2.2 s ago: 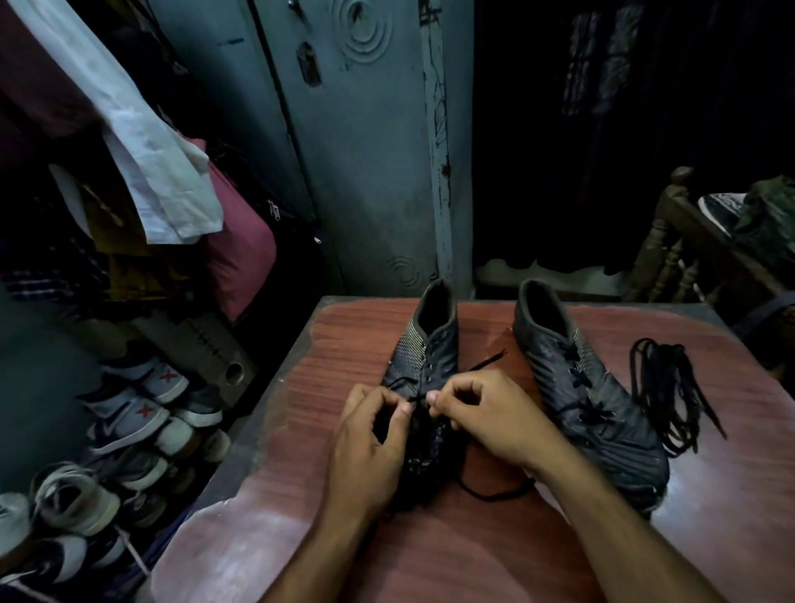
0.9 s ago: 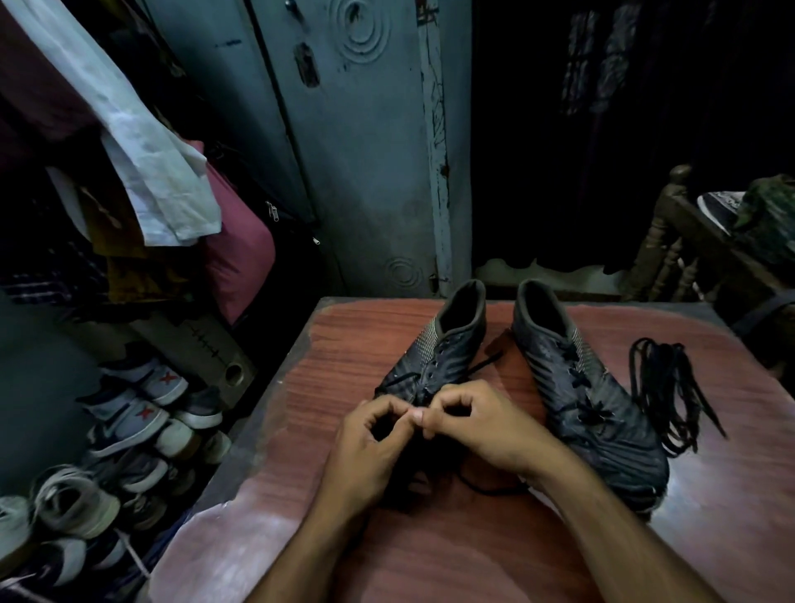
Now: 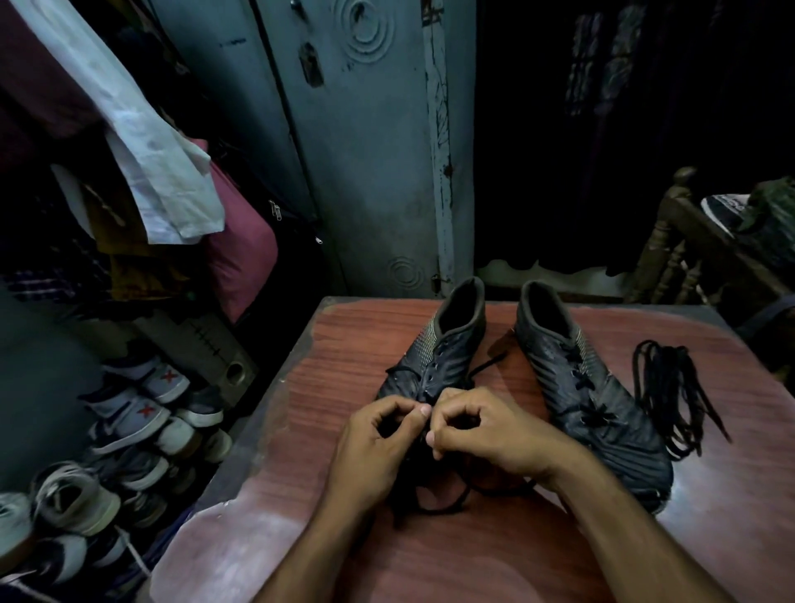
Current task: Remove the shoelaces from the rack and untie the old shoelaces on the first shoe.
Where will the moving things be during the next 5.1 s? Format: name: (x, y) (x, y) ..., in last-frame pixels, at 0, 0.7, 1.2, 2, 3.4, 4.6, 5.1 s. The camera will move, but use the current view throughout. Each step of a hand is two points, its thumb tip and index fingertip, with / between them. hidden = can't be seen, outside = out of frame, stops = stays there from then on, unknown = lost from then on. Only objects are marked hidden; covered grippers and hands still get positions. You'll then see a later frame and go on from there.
black and grey football shoe: (432, 368) (432, 371) (430, 371) (433, 373) (428, 375) (422, 369) (409, 366)
black shoelace: (426, 429) (429, 446) (427, 451) (451, 458) (429, 427) (400, 477) (398, 470)
left hand: (425, 407)/(436, 418) (422, 410)/(422, 429) (430, 416)/(432, 433) (408, 423)/(399, 389) (418, 419)/(417, 403) (404, 407)/(412, 401) (403, 411)/(407, 409)
right hand: (421, 436)/(432, 454) (421, 427)/(439, 448) (411, 428)/(434, 454) (438, 415)/(430, 437) (436, 416)/(449, 419) (439, 414)/(439, 414) (424, 412)/(426, 406)

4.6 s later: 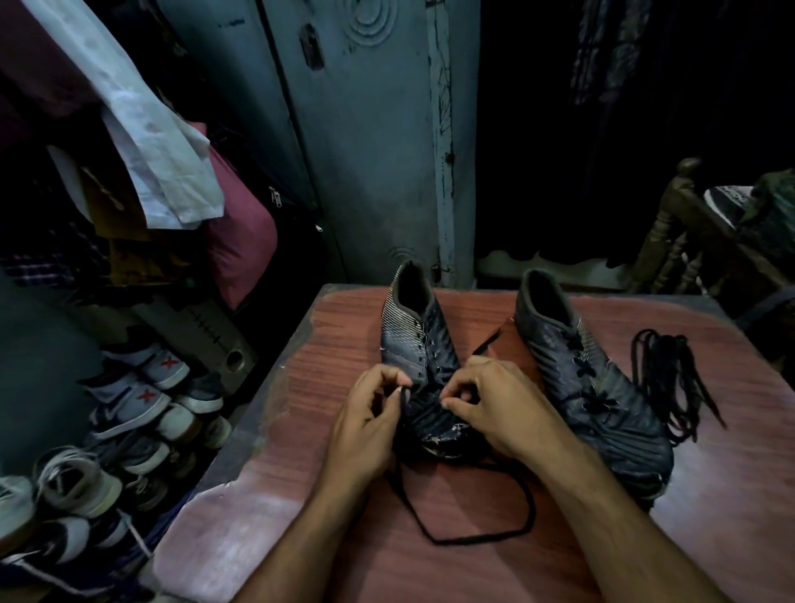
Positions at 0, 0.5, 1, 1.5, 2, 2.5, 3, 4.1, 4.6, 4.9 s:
black and grey football shoe: (422, 354) (410, 351) (415, 357) (410, 357) (405, 356) (399, 361) (403, 359) stops
black shoelace: (400, 460) (398, 452) (396, 487) (396, 488) (388, 500) (373, 507) (363, 515) (410, 485) (437, 498) (440, 508)
left hand: (404, 392)/(413, 385) (403, 396)/(407, 393) (411, 415)/(419, 412) (423, 394)/(417, 417) (431, 418)/(424, 433) (419, 387)/(414, 419) (423, 425)/(414, 438) (433, 434)/(423, 447) (423, 414)/(433, 405) (433, 441)/(438, 432)
right hand: (439, 399)/(439, 399) (425, 396)/(426, 391) (428, 414)/(430, 413) (424, 435)/(421, 432) (424, 381)/(433, 422) (417, 413)/(424, 428) (425, 389)/(438, 439) (424, 389)/(423, 437) (426, 415)/(451, 449) (427, 387)/(439, 442)

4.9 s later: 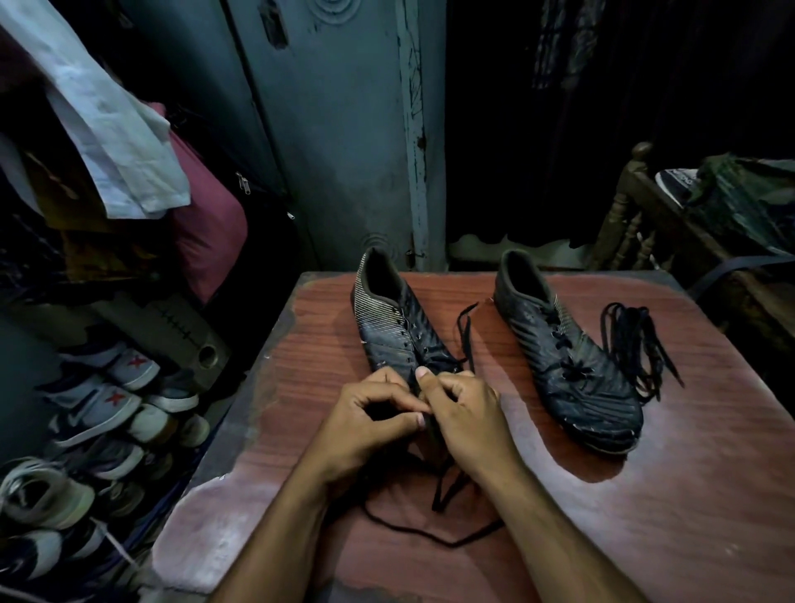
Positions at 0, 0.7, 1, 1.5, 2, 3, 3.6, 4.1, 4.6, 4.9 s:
black shoelace: (439, 479) (431, 472) (434, 473) (439, 471) (434, 477) (435, 484) (434, 479) (452, 473) (454, 494) (501, 483)
left hand: (429, 416)/(433, 408) (411, 389)/(420, 379) (423, 407)/(423, 404) (411, 389)/(422, 362) (428, 413)/(430, 405) (400, 400)/(427, 374) (409, 382)/(420, 379) (391, 397)/(418, 372) (423, 384)/(404, 357) (507, 389)/(510, 391)
right hand: (418, 367)/(432, 418) (422, 407)/(443, 427) (412, 372)/(430, 418) (428, 392)/(436, 416) (415, 374)/(421, 409) (430, 403)/(453, 421) (421, 406)/(445, 418) (460, 310)/(459, 309) (455, 366)/(451, 364) (522, 372)/(501, 348)

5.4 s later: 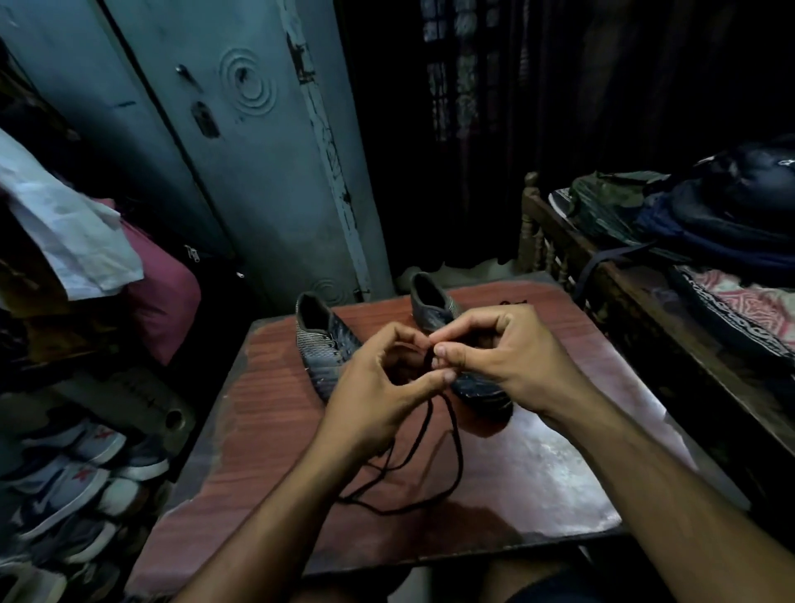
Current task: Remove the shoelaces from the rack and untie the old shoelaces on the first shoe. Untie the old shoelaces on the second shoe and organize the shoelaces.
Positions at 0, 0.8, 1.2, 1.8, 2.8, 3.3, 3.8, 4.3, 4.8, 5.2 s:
black shoelace: (425, 423) (523, 235) (384, 434) (343, 465) (354, 459) (356, 456) (354, 460) (287, 411) (278, 426) (276, 426)
left hand: (450, 373)/(433, 358) (560, 107)/(532, 103) (319, 461)/(324, 442) (248, 489)/(248, 477) (227, 513)/(236, 500) (225, 519)/(238, 502) (214, 521)/(225, 507) (195, 532)/(203, 526) (202, 520)/(204, 520) (206, 521)/(207, 515)
right hand: (436, 348)/(433, 339) (575, 221)/(582, 212) (484, 428)/(480, 427) (409, 433)/(402, 432) (428, 426)/(424, 427) (424, 419)/(425, 423) (440, 428)/(431, 427) (297, 321)/(292, 327) (255, 351)/(253, 353) (260, 351)/(254, 353)

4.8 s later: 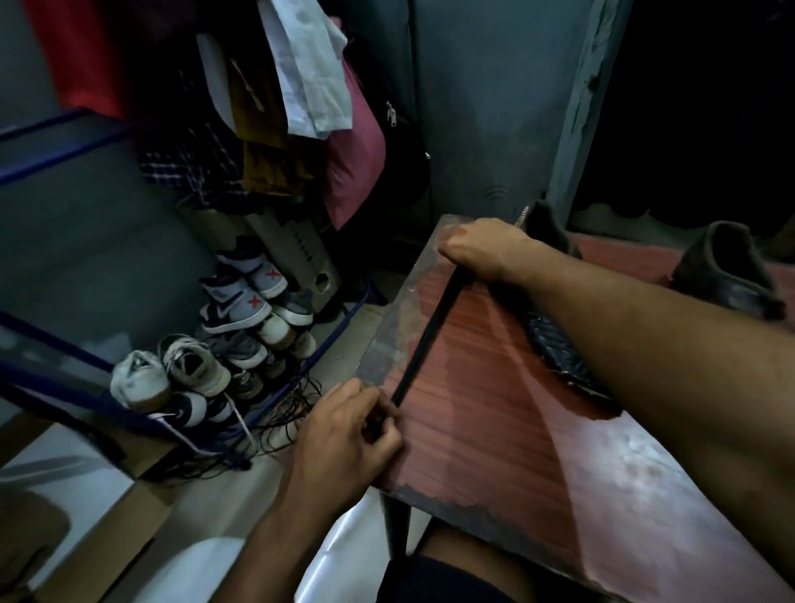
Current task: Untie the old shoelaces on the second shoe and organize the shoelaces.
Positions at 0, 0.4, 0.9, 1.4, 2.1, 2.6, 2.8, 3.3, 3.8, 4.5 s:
black and grey football shoe: (555, 342) (555, 342) (555, 342) (567, 319) (562, 310) stops
black and grey football shoe: (727, 276) (727, 276) (727, 276) outside (772, 373) (778, 376) (774, 371) (783, 362) (778, 357) (773, 350)
black shoelace: (430, 333) (428, 333) (390, 320) stops
black shoelace: (788, 349) (788, 349) (788, 349) (788, 349) (788, 349) (788, 349) outside outside (784, 311) (773, 311)
left hand: (392, 422)/(390, 421) (393, 424)/(393, 416) (594, 399)/(557, 320) (652, 452)/(652, 420) (792, 346)/(769, 272) (751, 315)/(768, 271) (745, 313)/outside (766, 309)/(778, 278) (753, 306)/(761, 284) (730, 307)/(776, 285)
right hand: (457, 253)/(450, 254) (460, 255)/(450, 254) (689, 334)/(711, 301) (784, 410)/outside outside (788, 309)/(776, 279) (791, 314)/(785, 298) outside outside/(793, 293) (770, 308)/(778, 302)

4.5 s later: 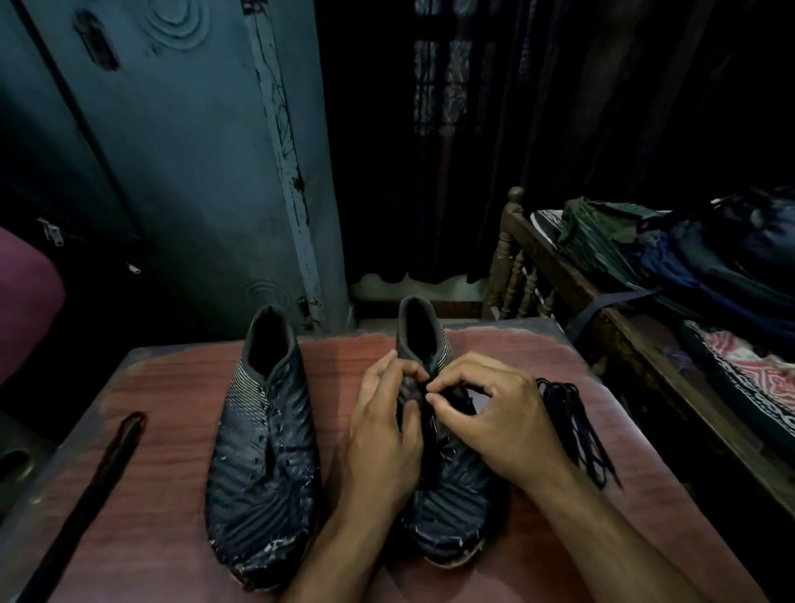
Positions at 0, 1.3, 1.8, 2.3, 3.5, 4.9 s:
black shoelace: (427, 404) (429, 403) (434, 399) (430, 400) (431, 400) (443, 393)
left hand: (410, 398)/(425, 374) (424, 381)/(436, 393) (431, 382)/(439, 391) (434, 371)/(443, 402) (438, 386)/(446, 395) (451, 395)/(458, 414)
right hand: (431, 395)/(432, 391) (434, 407)/(435, 403) (437, 380)/(440, 394) (430, 392)/(442, 418) (426, 389)/(445, 434) (433, 375)/(457, 403)

